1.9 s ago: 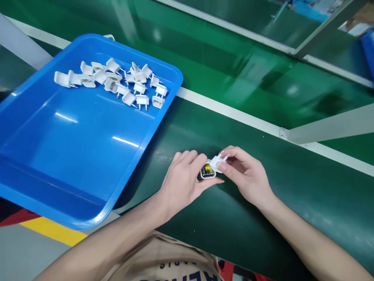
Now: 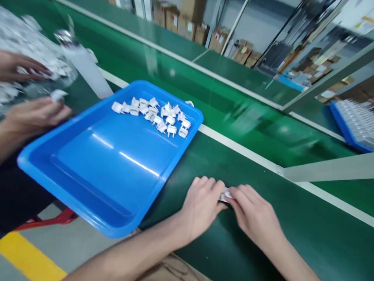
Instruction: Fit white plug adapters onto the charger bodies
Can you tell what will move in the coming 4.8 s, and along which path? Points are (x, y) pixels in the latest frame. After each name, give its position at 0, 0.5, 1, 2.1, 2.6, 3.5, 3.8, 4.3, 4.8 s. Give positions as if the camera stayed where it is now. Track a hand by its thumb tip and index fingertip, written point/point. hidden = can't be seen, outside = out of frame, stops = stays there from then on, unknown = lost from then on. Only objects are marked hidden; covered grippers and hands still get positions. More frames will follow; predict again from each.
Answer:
white charger body: (223, 196) (219, 157) (214, 121) (335, 227) stops
white plug adapter: (228, 194) hidden hidden (352, 231) stops
white charger body: (189, 103) (189, 103) hidden (241, 210) (223, 209) (216, 216) (223, 222) (221, 226) (222, 231)
white plug adapter: hidden hidden hidden (219, 201) (224, 193) (222, 220) (236, 225) (230, 228) (227, 232)
left hand: (228, 206)/(222, 195) (212, 229)/(206, 222) (165, 179)/(160, 169) (237, 222)/(246, 220) (218, 214)/(226, 196) (224, 219)/(227, 211) (229, 223)/(229, 215) stops

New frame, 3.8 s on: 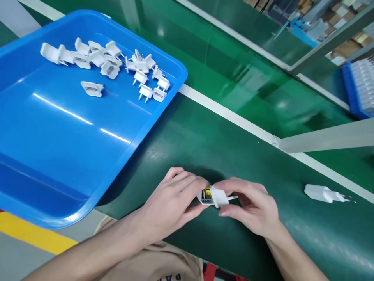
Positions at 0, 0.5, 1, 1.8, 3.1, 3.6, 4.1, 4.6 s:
white charger body: (206, 196) (205, 199) (206, 203) hidden (316, 185) stops
white plug adapter: (220, 197) (214, 200) (211, 203) hidden (332, 188) stops
white charger body: (106, 16) (106, 16) (106, 16) (106, 16) (216, 185) (233, 188) (225, 186) (222, 190)
white plug adapter: (92, 88) (92, 88) (92, 88) (92, 88) (204, 195) (258, 189) (249, 186) (241, 189)
left hand: (209, 200)/(209, 191) (208, 198)/(208, 193) (208, 197)/(210, 192) (8, 190)/(35, 215) (200, 197)/(213, 185) (215, 186)/(228, 178) (214, 188)/(226, 175) (220, 193)/(232, 180)
right hand: (219, 206)/(215, 190) (213, 199)/(209, 195) (214, 196)/(209, 201) (300, 166)/(303, 147) (226, 205)/(229, 174) (251, 195)/(251, 181) (248, 190)/(251, 182) (236, 193)/(236, 183)

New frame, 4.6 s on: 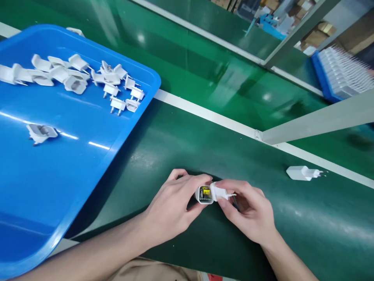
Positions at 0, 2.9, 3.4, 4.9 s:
white charger body: (205, 194) outside outside hidden
white plug adapter: (220, 193) outside hidden hidden
white charger body: (75, 31) (181, 145) (186, 192) (184, 194)
white plug adapter: (41, 133) (119, 206) (195, 207) (200, 175)
left hand: (205, 197)/(213, 183) (118, 213)/(124, 182) (184, 201)/(196, 184) (188, 190)/(188, 175)
right hand: (219, 196)/(216, 186) (178, 151)/(175, 132) (195, 221)/(186, 204) (204, 180)/(201, 166)

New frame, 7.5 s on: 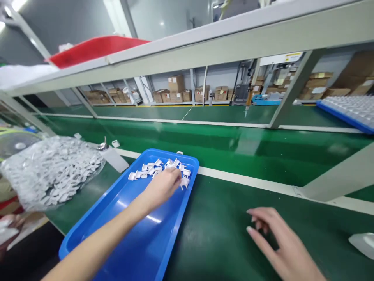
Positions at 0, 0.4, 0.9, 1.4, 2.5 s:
white charger body: (179, 153) (179, 153) (196, 186) (229, 250) outside
white plug adapter: (184, 183) (259, 221) (267, 238) hidden (244, 266)
left hand: (181, 181)/(184, 184) (233, 171)/(231, 167) unknown
right hand: (256, 227)/(252, 211) (261, 218)/(252, 217) (262, 230)/(252, 224) unknown

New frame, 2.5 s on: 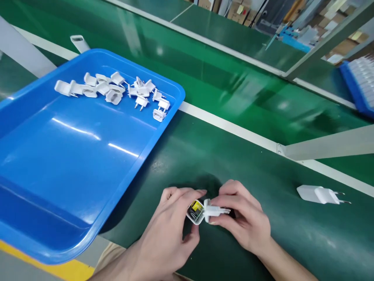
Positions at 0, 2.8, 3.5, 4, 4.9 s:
white charger body: (196, 212) hidden hidden (342, 217) (342, 217)
white plug adapter: (213, 211) hidden hidden (369, 226) (369, 226)
white charger body: (79, 43) hidden (163, 38) (221, 163) (231, 211)
white plug adapter: (159, 115) (159, 115) (148, 123) (165, 210) (243, 209)
left hand: (188, 216)/(204, 194) (125, 194)/(131, 182) (147, 122)/(146, 121) (156, 218)/(150, 212) (220, 198)/(225, 189)
right hand: (211, 214)/(210, 204) (130, 64)/(132, 64) (160, 67)/(161, 65) (211, 163)/(214, 153) (259, 227)/(244, 193)

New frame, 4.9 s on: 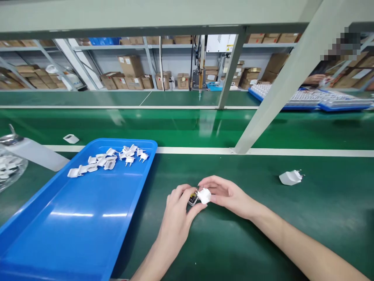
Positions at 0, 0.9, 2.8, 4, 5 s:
white charger body: (193, 197) (186, 209) (260, 171) hidden hidden
white plug adapter: (205, 195) (188, 200) hidden hidden hidden
white charger body: (71, 139) (71, 139) (71, 139) hidden (169, 237)
white plug adapter: (110, 164) (110, 164) (110, 164) (196, 191) (200, 198)
left hand: (198, 200)/(199, 192) (191, 215)/(189, 204) (103, 195)/(109, 178) (154, 131)/(151, 127) (193, 236)/(178, 220)
right hand: (207, 197)/(200, 185) (195, 207)/(190, 201) (242, 164)/(246, 155) (191, 179)/(189, 176) (178, 197)/(182, 196)

